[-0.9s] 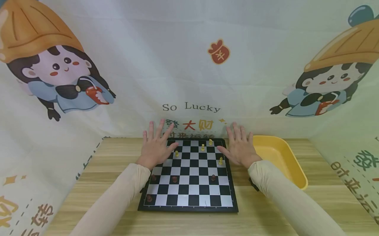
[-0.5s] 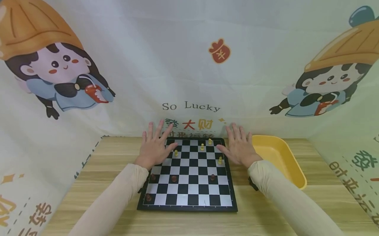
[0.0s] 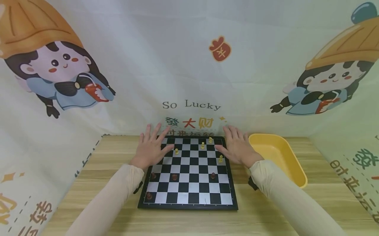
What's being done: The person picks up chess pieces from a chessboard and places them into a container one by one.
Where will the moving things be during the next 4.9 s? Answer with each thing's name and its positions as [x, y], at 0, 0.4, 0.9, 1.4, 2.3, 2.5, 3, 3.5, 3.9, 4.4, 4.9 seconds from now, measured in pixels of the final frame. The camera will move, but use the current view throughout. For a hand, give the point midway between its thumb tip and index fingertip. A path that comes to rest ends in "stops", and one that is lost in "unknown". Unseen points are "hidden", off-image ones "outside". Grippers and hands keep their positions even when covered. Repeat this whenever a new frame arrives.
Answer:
small dark brown chess pawn: [213, 176] [213, 176] [213, 176] [213, 176] [213, 176] [213, 176] [213, 176] [213, 175] [213, 174] [216, 171] [222, 159]
right hand: [214, 134] [212, 136] [207, 147] [205, 157] [205, 166] [205, 167] [205, 170] [205, 172] [205, 172] [208, 169] [213, 159]

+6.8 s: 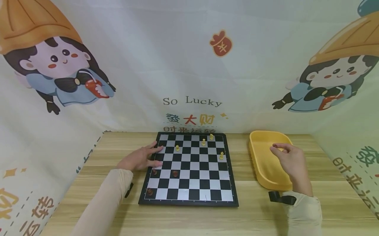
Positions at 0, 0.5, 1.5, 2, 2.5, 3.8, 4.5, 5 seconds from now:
small dark brown chess pawn: [274, 146] [272, 165] stops
right hand: [261, 144] [258, 144] [227, 146] [211, 150] [199, 154] [174, 169] [171, 170] [171, 171]

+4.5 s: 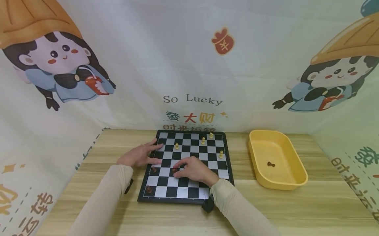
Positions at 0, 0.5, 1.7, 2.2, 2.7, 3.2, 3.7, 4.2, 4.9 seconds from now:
dark brown chess piece: [175, 171] [175, 171] [176, 170] [181, 164] [188, 157] [195, 155] [205, 153] [213, 149] [228, 145]
right hand: [170, 168] [171, 169] [172, 167] [175, 161] [182, 155] [188, 153] [198, 152] [206, 150] [220, 145]

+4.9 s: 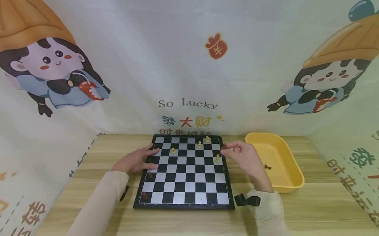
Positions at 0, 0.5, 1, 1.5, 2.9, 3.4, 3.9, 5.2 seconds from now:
dark brown chess piece: [224, 148] [239, 145] [258, 143] [266, 146] hidden [261, 168] stops
right hand: [216, 148] [230, 145] [247, 143] [254, 145] [237, 144] [218, 147] [197, 155] [161, 166]

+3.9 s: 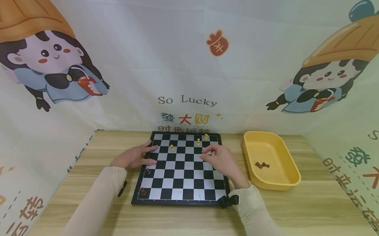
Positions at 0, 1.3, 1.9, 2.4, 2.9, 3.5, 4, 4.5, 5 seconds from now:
right hand: [196, 152] [160, 163] [154, 168] [151, 170] [149, 171] stops

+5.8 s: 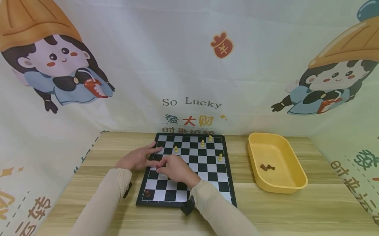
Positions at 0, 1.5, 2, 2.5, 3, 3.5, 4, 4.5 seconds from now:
dark brown chess piece: [158, 167] [184, 155] [194, 151] [212, 142] [231, 139] [249, 140] [272, 145] [273, 145]
right hand: [155, 166] [179, 154] [188, 150] [205, 142] [222, 138] [239, 139] [260, 144] [260, 144]

